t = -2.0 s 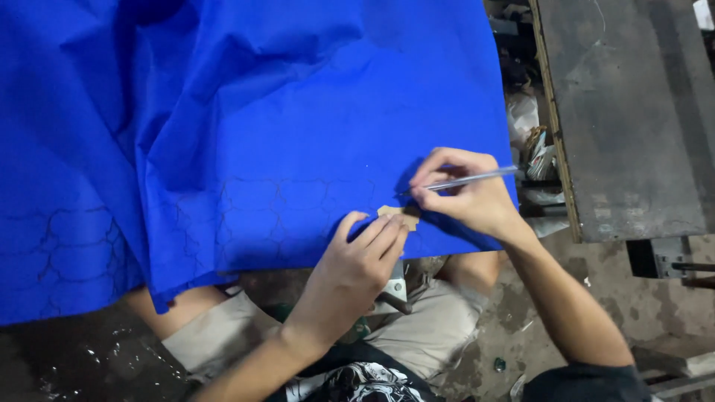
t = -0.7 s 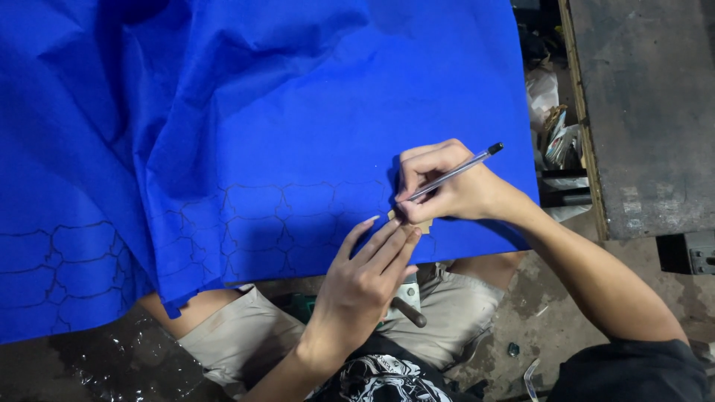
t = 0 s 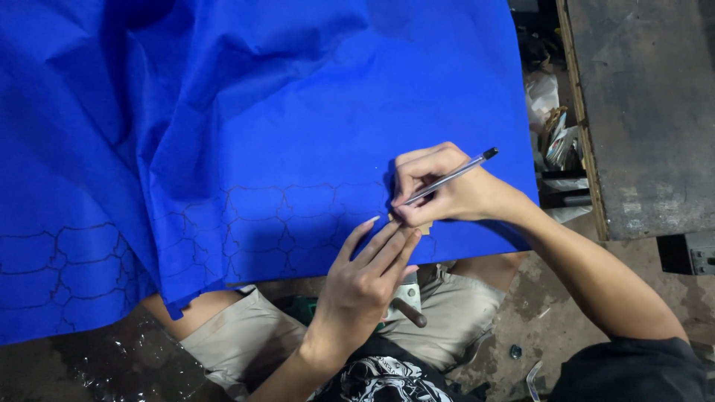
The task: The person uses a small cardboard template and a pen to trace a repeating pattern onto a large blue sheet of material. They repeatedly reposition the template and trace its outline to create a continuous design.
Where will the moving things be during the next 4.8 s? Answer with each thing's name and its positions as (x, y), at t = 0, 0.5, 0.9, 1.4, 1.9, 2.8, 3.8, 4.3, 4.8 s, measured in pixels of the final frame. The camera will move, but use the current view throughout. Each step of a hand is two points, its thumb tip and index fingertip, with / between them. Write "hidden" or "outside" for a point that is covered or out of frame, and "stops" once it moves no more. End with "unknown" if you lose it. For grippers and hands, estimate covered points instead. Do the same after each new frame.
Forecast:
small cardboard template: (410, 224) (410, 224) (410, 224) (410, 224) (410, 224) (410, 224) (410, 224) (416, 223) (398, 202)
clear ballpoint pen with black ends: (445, 181) (451, 176) (458, 179) (468, 186) (464, 186) (477, 180) (494, 183) (542, 195) (510, 217)
left hand: (418, 263)/(421, 231) (419, 263)/(421, 230) (420, 265)/(422, 231) (419, 262)/(424, 231) (420, 264)/(426, 232) (422, 264)/(427, 231) (421, 264)/(426, 233) (426, 277)/(431, 238) (410, 244)/(412, 214)
right hand: (393, 208)/(414, 208) (398, 203)/(423, 202) (403, 204)/(430, 204) (412, 207)/(436, 209) (410, 208)/(431, 211) (423, 214)/(449, 209) (437, 208)/(468, 207) (486, 183)/(487, 196) (453, 207)/(451, 196)

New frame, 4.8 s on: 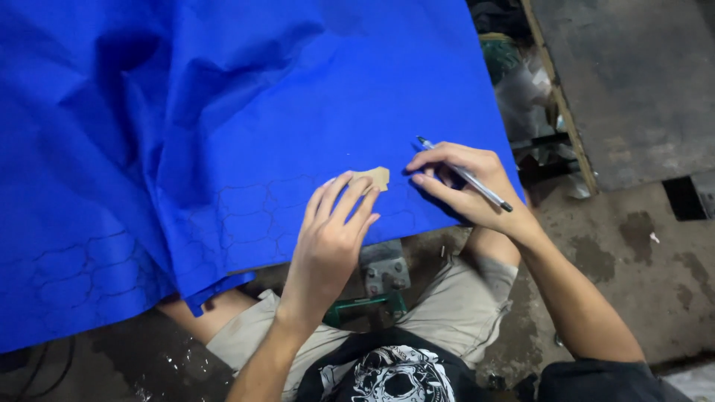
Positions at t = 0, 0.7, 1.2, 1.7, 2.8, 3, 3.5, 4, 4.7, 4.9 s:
small cardboard template: (369, 180) (373, 160) (372, 159) (371, 168) (378, 171) stops
clear ballpoint pen with black ends: (465, 174) (435, 160) (441, 159) (437, 163) (440, 163) (439, 164) (439, 164) (439, 165) (445, 160) (445, 160)
left hand: (380, 215)/(378, 187) (361, 175)/(367, 118) (358, 165)/(370, 116) (355, 173)/(361, 126) (344, 162)/(359, 152) (367, 183)/(366, 156) (365, 182)/(362, 163) (370, 185)/(362, 166) stops
right hand: (412, 174)/(407, 163) (393, 162)/(389, 152) (394, 164)/(392, 153) (389, 174)/(387, 160) (392, 173)/(390, 161) (391, 173)/(390, 161) (390, 174)/(388, 161) (389, 176)/(389, 162) (396, 167)/(397, 157) (396, 168)/(396, 157)

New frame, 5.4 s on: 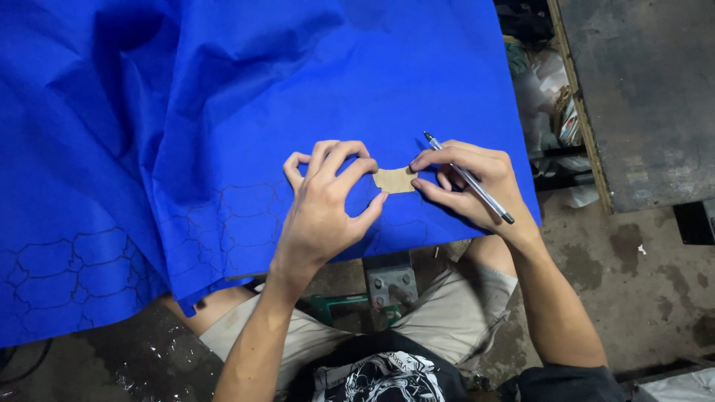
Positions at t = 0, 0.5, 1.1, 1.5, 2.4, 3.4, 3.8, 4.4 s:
clear ballpoint pen with black ends: (468, 178) (469, 177) (503, 165) (490, 176) (485, 181) (484, 183) stops
left hand: (384, 194)/(375, 176) (365, 165)/(375, 158) (403, 187)/(395, 199) (409, 187)/(399, 195) (410, 190)/(408, 183) (410, 188)/(412, 182) (410, 190)/(411, 184) (410, 190)/(408, 187)
right hand: (414, 180)/(416, 170) (415, 179)/(416, 170) (480, 129)/(438, 119) (441, 173)/(445, 181) (432, 189)/(441, 180) (430, 187)/(444, 185) (434, 184)/(446, 185) (434, 189)/(450, 192)

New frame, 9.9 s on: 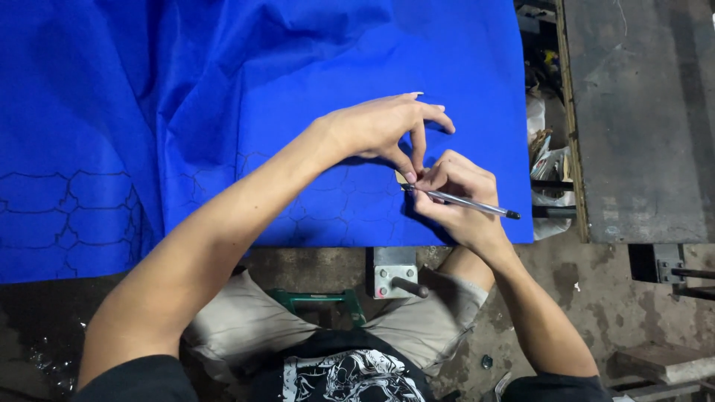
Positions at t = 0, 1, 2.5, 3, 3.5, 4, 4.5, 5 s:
clear ballpoint pen with black ends: (460, 201) (459, 203) (462, 185) (459, 182) (459, 188) (461, 191) (518, 173) (462, 134)
left hand: (410, 185)/(418, 174) (412, 186)/(422, 172) (411, 179)/(415, 171) (409, 174)/(417, 170) (410, 176)/(418, 171) (413, 181)/(422, 171) (421, 187)/(419, 197) (430, 220)/(422, 187)
right hand: (407, 185)/(424, 191) (406, 189)/(418, 190) (405, 192)/(423, 192) (403, 184)/(425, 188) (401, 190)/(424, 194) (407, 187)/(428, 192) (466, 158)/(482, 164) (415, 154)/(429, 151)

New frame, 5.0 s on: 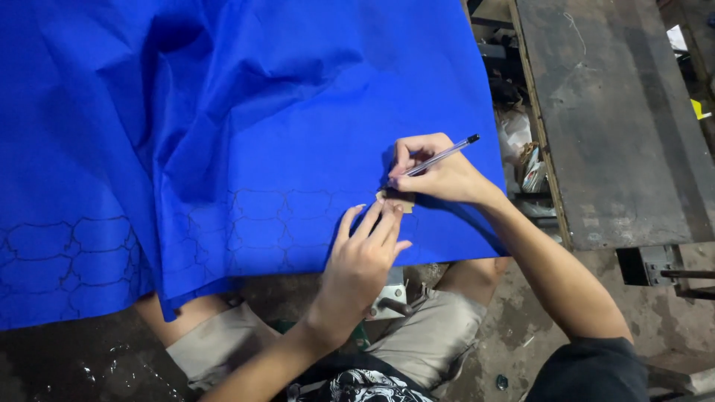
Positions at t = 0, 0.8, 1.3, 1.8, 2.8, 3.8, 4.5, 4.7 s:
clear ballpoint pen with black ends: (432, 161) (421, 163) (423, 159) (424, 161) (426, 163) (437, 160) (445, 158) (450, 159)
right hand: (392, 182)/(404, 178) (382, 190)/(402, 183) (385, 185)/(405, 177) (387, 186)/(409, 177) (388, 187)/(412, 179) (398, 186)/(420, 181) (409, 188)/(426, 180) (412, 188)/(432, 181)

